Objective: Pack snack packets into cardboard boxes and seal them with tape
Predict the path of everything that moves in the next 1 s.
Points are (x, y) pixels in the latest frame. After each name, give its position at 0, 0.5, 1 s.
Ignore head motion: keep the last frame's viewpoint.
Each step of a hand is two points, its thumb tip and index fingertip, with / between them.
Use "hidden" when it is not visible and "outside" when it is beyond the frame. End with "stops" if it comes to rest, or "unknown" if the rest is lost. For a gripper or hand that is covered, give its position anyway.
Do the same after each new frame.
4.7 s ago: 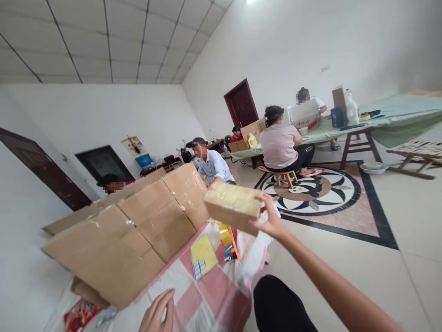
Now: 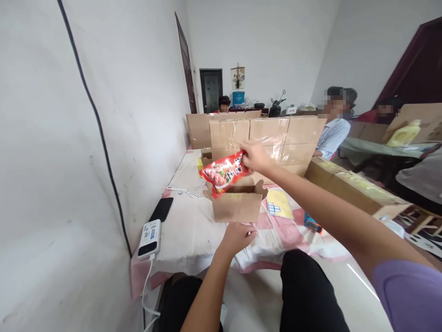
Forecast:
red snack packet: (225, 172) (236, 175) (238, 193)
left hand: (254, 233)/(250, 242) (254, 221)/(253, 226) (220, 204)/(221, 198)
right hand: (245, 155)/(239, 155) (256, 165)/(251, 167) (251, 188)/(246, 186)

